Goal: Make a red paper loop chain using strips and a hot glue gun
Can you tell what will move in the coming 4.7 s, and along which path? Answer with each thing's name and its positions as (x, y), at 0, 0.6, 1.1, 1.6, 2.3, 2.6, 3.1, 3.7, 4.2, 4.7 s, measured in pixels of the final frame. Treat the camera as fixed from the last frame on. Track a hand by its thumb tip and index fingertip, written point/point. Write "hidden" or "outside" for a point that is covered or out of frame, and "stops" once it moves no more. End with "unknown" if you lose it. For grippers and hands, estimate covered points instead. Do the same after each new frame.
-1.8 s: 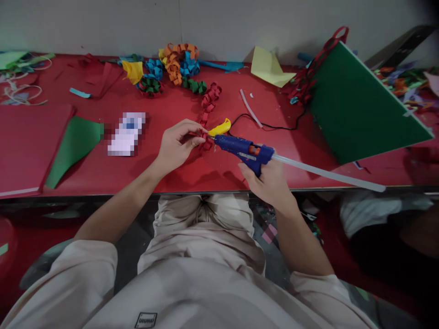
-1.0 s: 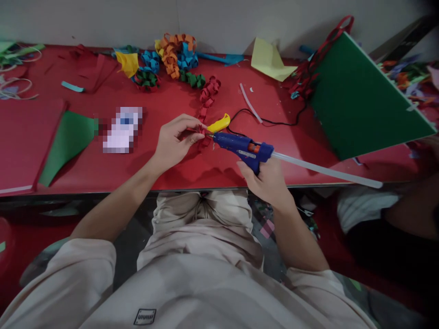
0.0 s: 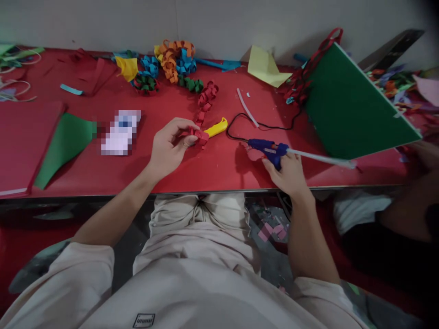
red and green paper loop chain: (204, 101) (199, 109) (194, 112) (196, 112) (196, 112) (197, 111) (197, 111) (201, 110) stops
left hand: (199, 139)/(198, 131) (189, 159)/(191, 153) (182, 158)/(173, 148) (184, 164)/(188, 159) (189, 161)/(172, 160) (187, 164)/(177, 164) (195, 172)/(195, 156) (196, 168)/(202, 159) stops
right hand: (266, 160)/(271, 156) (194, 167)/(199, 149) (188, 158)/(188, 156) (186, 166)/(189, 157) (191, 160)/(194, 157) (194, 160)/(194, 163) (189, 169)/(191, 168) (195, 167)/(204, 173) stops

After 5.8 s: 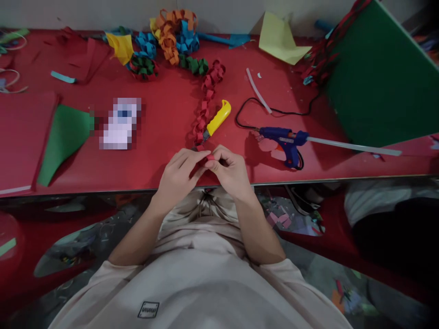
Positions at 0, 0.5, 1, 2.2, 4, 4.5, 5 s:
red and green paper loop chain: (209, 92) (207, 88) (207, 88) (207, 89) outside (181, 38) (182, 37)
left hand: (206, 166)/(210, 153) (204, 165)/(210, 152) (201, 164)/(205, 145) (201, 164)/(209, 145) outside outside (133, 21)/(146, 26)
right hand: (204, 161)/(214, 169) (202, 161)/(211, 168) (197, 161)/(203, 164) (201, 153)/(209, 163) (238, 29)/(240, 34) (227, 28)/(241, 26) (222, 55)/(220, 56)

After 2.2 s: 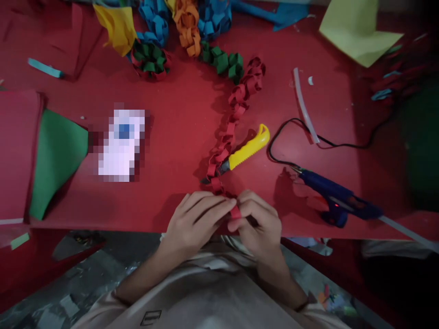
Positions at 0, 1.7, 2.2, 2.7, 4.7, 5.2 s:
blue hot glue gun: (336, 196) (336, 196) (336, 196) (336, 196) (381, 182) (379, 180)
red and green paper loop chain: (237, 106) outside (210, 13) (210, 8) (211, 54) (211, 54)
left hand: (220, 216)/(234, 202) outside outside outside unknown
right hand: (225, 217)/(233, 228) (357, 62)/(345, 61) (305, 26)/(334, 23) (272, 62)/(267, 60) (391, 205)/(391, 190) (265, 149)/(236, 142)

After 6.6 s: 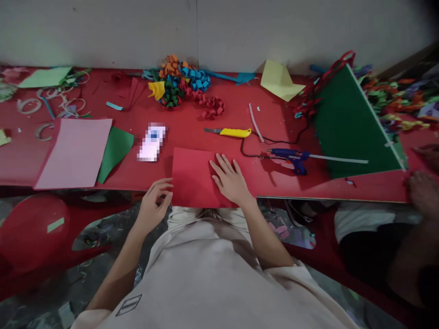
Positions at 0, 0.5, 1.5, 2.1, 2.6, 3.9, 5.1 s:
red paper sheet: (209, 178) (206, 173) (205, 171) stops
left hand: (172, 195)/(173, 190) (194, 192)/(191, 173) (191, 179)/(193, 160) (191, 178)/(192, 160) (184, 167)/(182, 150) (194, 175)/(196, 159) (189, 175)/(192, 157)
right hand: (216, 176)/(212, 161) (216, 174)/(210, 161) (224, 172)/(210, 165) (229, 170)/(212, 164) stops

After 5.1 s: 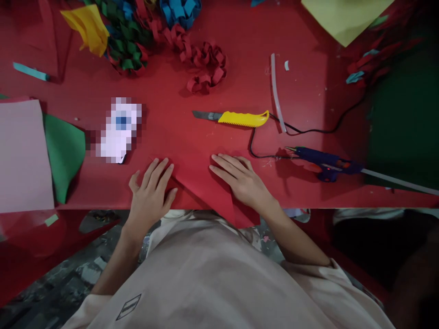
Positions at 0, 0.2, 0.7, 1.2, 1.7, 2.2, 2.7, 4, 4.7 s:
yellow utility knife: (236, 119) (236, 119) (236, 119) (236, 119) (236, 119) (236, 119) (236, 119) (225, 202) (221, 199)
red paper sheet: (198, 178) (197, 178) (198, 180) (205, 187) (190, 189) (166, 282) (208, 267) (185, 194) (188, 195)
left hand: (175, 188)/(174, 164) (173, 187)/(174, 164) (168, 190)/(173, 170) (170, 201)/(179, 180) (169, 217)/(173, 202) (132, 291)/(138, 301) (126, 246)/(140, 252) (181, 208)/(181, 189) (182, 207)/(186, 188)
right hand: (229, 176)/(209, 168) (229, 176)/(209, 168) (230, 177)/(209, 169) (258, 175)/(235, 157) (177, 225)/(172, 212) (196, 295)/(187, 280) (296, 305)/(287, 291) (235, 211)/(223, 192) (228, 208)/(214, 192)

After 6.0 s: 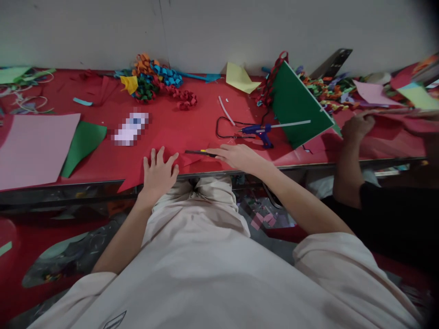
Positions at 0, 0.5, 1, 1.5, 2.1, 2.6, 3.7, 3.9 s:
yellow utility knife: (209, 154) (230, 161) (266, 155) (273, 156) (197, 156) (187, 155) (204, 158) (209, 157)
red paper sheet: (180, 157) (180, 157) (173, 169) (181, 158) (179, 152) (180, 156) stops
left hand: (176, 166)/(177, 155) (177, 167)/(176, 154) (154, 176)/(174, 170) (165, 148)/(181, 152) (163, 165)/(162, 147) (156, 162)/(162, 147) unknown
right hand: (217, 159)/(207, 150) (242, 165)/(230, 157) (270, 160)/(261, 150) (278, 164)/(270, 151) (213, 160)/(203, 152) (203, 156)/(192, 150) (216, 160)/(204, 154) (222, 160)/(210, 155)

